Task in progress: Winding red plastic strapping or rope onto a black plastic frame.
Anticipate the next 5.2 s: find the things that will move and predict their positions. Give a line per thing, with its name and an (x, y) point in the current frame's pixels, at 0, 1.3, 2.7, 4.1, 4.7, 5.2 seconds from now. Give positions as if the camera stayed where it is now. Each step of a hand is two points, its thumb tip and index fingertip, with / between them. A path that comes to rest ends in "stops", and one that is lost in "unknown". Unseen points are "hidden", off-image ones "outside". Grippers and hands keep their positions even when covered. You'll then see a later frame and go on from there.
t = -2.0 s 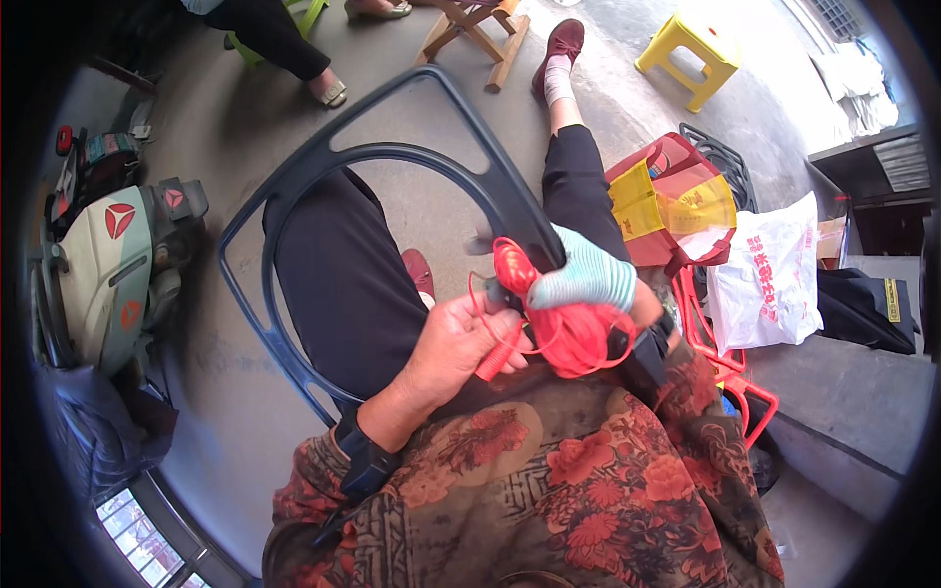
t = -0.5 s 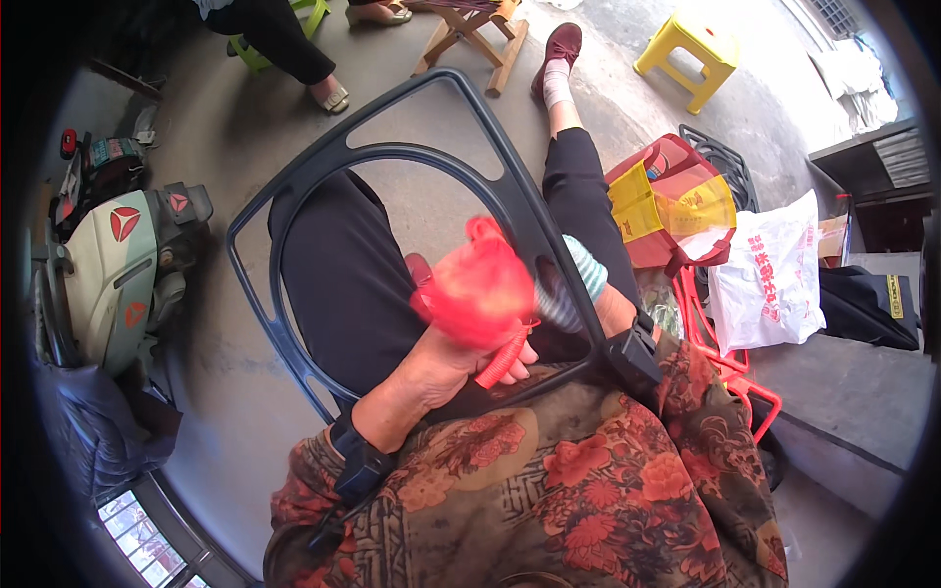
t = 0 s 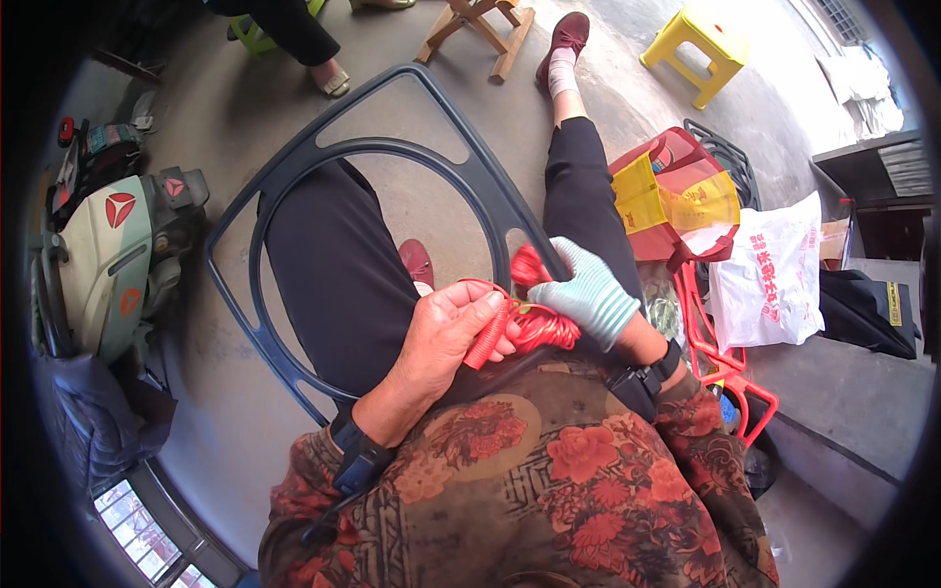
black plastic frame: (382, 250) (403, 241) (411, 245) (384, 229) (385, 251) (421, 238)
bundle of red plastic rope: (538, 306) (546, 300) (685, 310) (498, 274) (653, 298) (514, 199)
left hand: (494, 292)/(503, 304) (511, 300)/(528, 305) (476, 283)/(487, 287) (485, 290)/(490, 301) (453, 282)/(461, 286) (491, 301)/(494, 302)
right hand: (530, 299)/(527, 269) (561, 195)/(487, 225) (698, 280)/(677, 274) (510, 275)/(512, 273) (678, 232)/(653, 246) (525, 207)/(524, 187)

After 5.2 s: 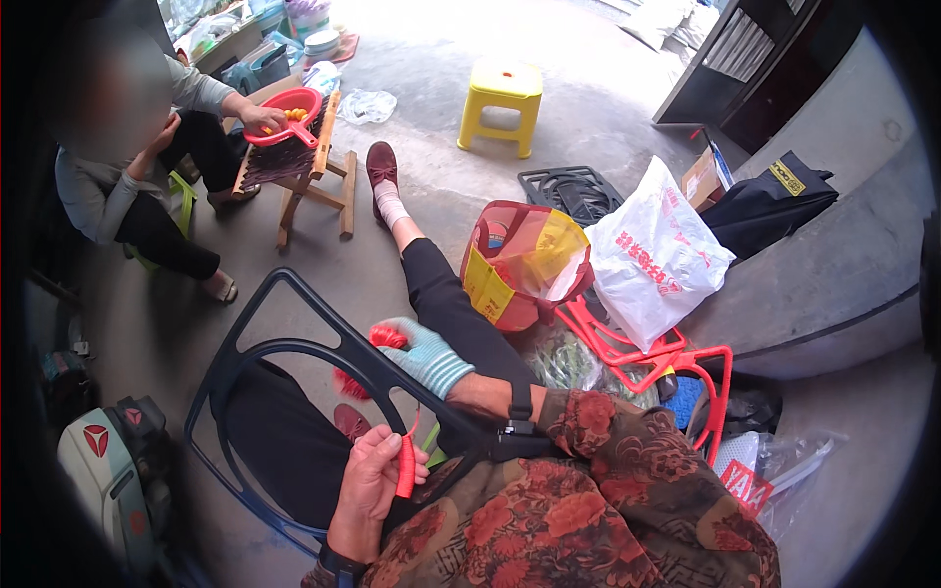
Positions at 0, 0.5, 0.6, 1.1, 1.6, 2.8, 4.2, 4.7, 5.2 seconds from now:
black plastic frame: (316, 415) (311, 417) (307, 422) (301, 426) (301, 428) (299, 425) (315, 414) (305, 424) (302, 430)
bundle of red plastic rope: (370, 353) (429, 411) (419, 419) (482, 365) (549, 298) (435, 435) (384, 440) (415, 422) (421, 410)
left hand: (388, 437)/(392, 436) (401, 425)/(409, 420) (391, 425)/(401, 426) (377, 427)/(391, 430) (384, 425)/(397, 426) (374, 429)/(387, 431) (382, 435)/(411, 431) (390, 427)/(402, 424) (383, 428)/(394, 428)
right hand: (379, 355)/(375, 338) (390, 395)/(366, 389) (396, 409)/(376, 390) (494, 317)/(474, 326) (573, 272)/(552, 275) (422, 426)/(415, 406) (366, 370)/(347, 394) (410, 420)/(393, 389) (423, 425)/(415, 402)

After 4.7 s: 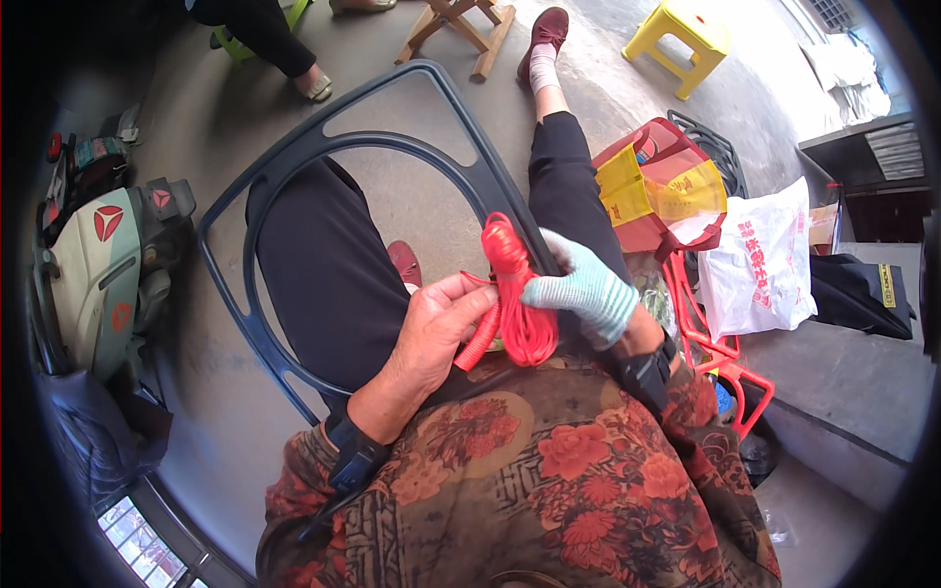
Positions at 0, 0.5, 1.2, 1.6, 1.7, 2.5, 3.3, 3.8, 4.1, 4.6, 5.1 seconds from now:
bundle of red plastic rope: (518, 294) (520, 283) (585, 313) (582, 294) (579, 298) (586, 328) (565, 325) (582, 312) (573, 313) (653, 251) (646, 233)
right hand: (520, 290)/(505, 246) (515, 300)/(515, 271) (565, 334)/(570, 320) (547, 309)/(566, 301) (549, 310)/(566, 303) (548, 345)/(567, 330) (537, 339)/(547, 318) (551, 327)/(563, 302) (540, 330)/(558, 309) (697, 229)/(676, 220) (667, 208)/(671, 194)

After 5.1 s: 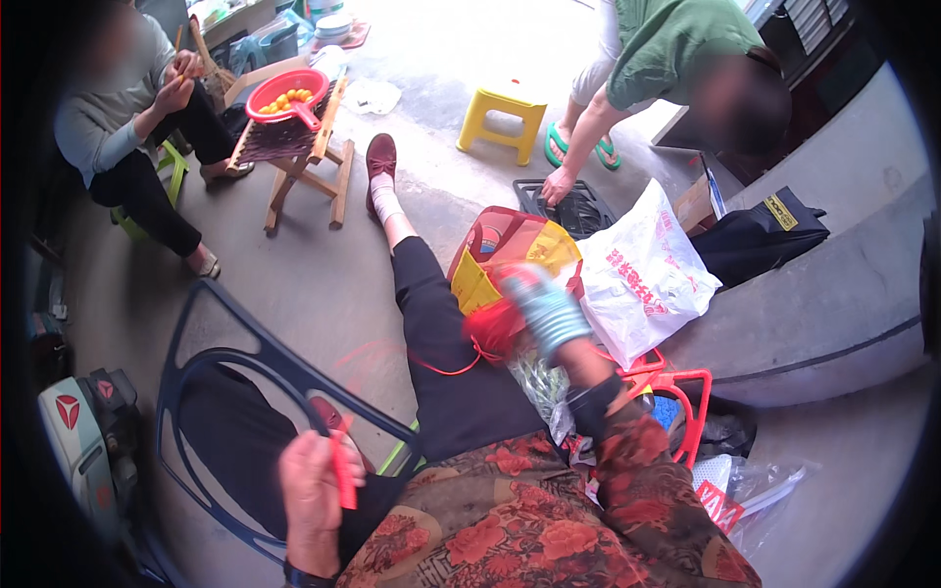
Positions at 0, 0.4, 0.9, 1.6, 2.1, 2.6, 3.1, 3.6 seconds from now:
black plastic frame: (279, 419) (300, 401) (289, 412) (275, 416) (269, 420) (287, 410) (277, 417) (269, 425)
bundle of red plastic rope: (500, 320) (331, 447) (392, 457) (572, 341) (614, 307) (330, 422) (409, 447) (543, 336)
left hand: (320, 438)/(334, 436) (373, 444)/(386, 439) (353, 433)/(357, 435) (325, 432)/(339, 433) (327, 427)/(336, 426) (378, 441)/(394, 442) (359, 431)/(368, 429) (342, 431)/(356, 435)
right hand: (508, 292)/(511, 276) (353, 381)/(341, 376) (391, 440)/(389, 418) (567, 293)/(558, 300) (626, 257)/(613, 273) (349, 364)/(336, 375) (403, 430)/(405, 411) (557, 274)/(543, 292)

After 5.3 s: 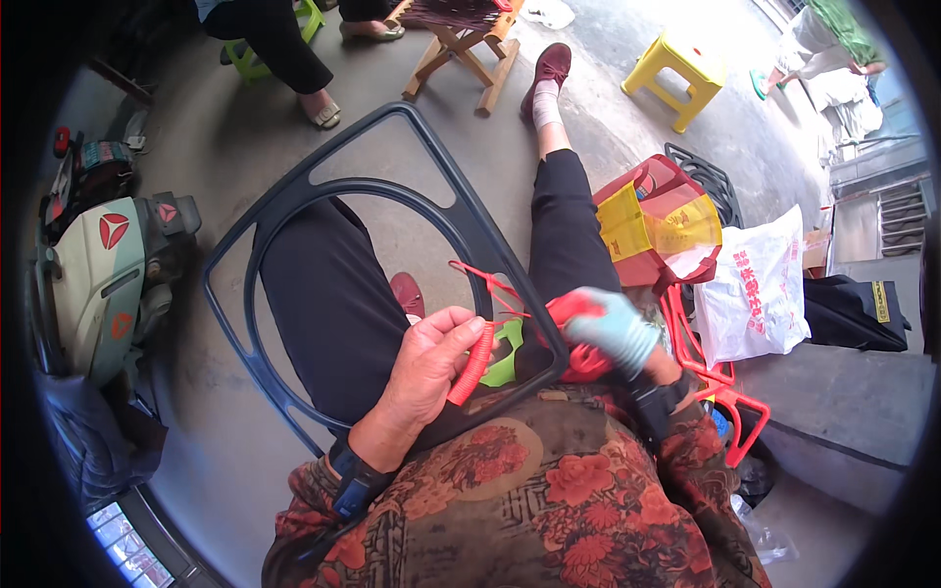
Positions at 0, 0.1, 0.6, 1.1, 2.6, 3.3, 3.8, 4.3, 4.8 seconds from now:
bundle of red plastic rope: (579, 335) (633, 306) (693, 294) (447, 314) (569, 262) (519, 354) (675, 300) (558, 249) (523, 322)
left hand: (473, 320)/(482, 323) (470, 320)/(481, 324) (463, 312)/(476, 321) (491, 342)/(504, 340) (485, 326)/(493, 335) (480, 324)/(489, 324) (475, 317)/(487, 324) (486, 325)/(490, 330) (492, 341)/(498, 320)
right hand: (563, 327)/(556, 310) (638, 275)/(629, 270) (722, 249)/(706, 252) (500, 253)/(464, 266) (575, 252)/(591, 220) (516, 349)/(519, 320) (665, 271)/(672, 266) (559, 242)/(571, 218) (539, 246)/(466, 251)

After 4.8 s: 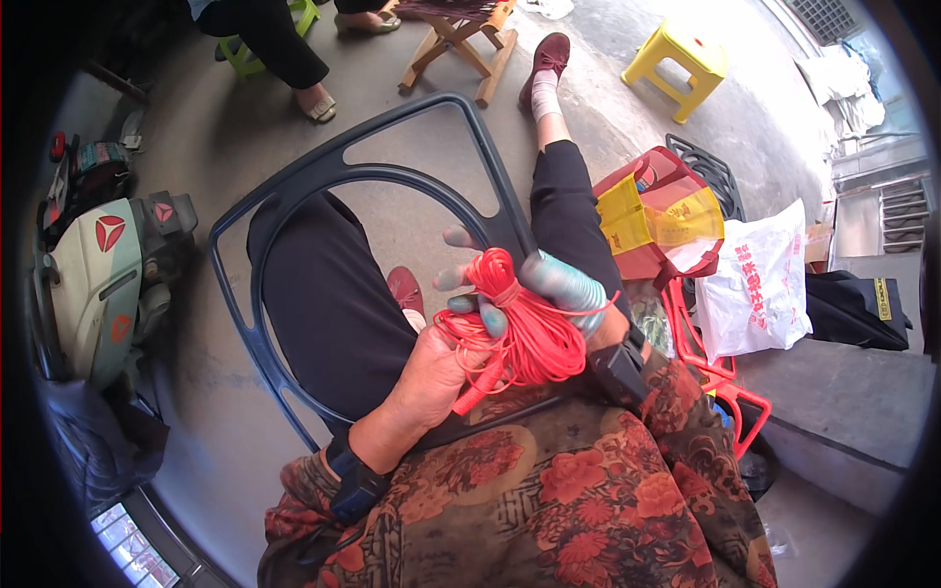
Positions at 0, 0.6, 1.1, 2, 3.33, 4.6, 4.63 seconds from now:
bundle of red plastic rope: (520, 320) (565, 338) (678, 289) (523, 334) (543, 224) (511, 366) (512, 362)
left hand: (489, 338)/(495, 317) (478, 315)/(488, 317) (460, 303)/(476, 311) (477, 317)/(487, 313) (462, 314)/(471, 322) (478, 318)/(483, 319) (479, 318)/(484, 320)
right hand: (536, 243)/(462, 247) (555, 323)/(547, 309) (670, 267)/(687, 258) (502, 311)/(493, 287) (562, 211)/(569, 197) (511, 358)/(516, 331) (508, 356)/(512, 330)

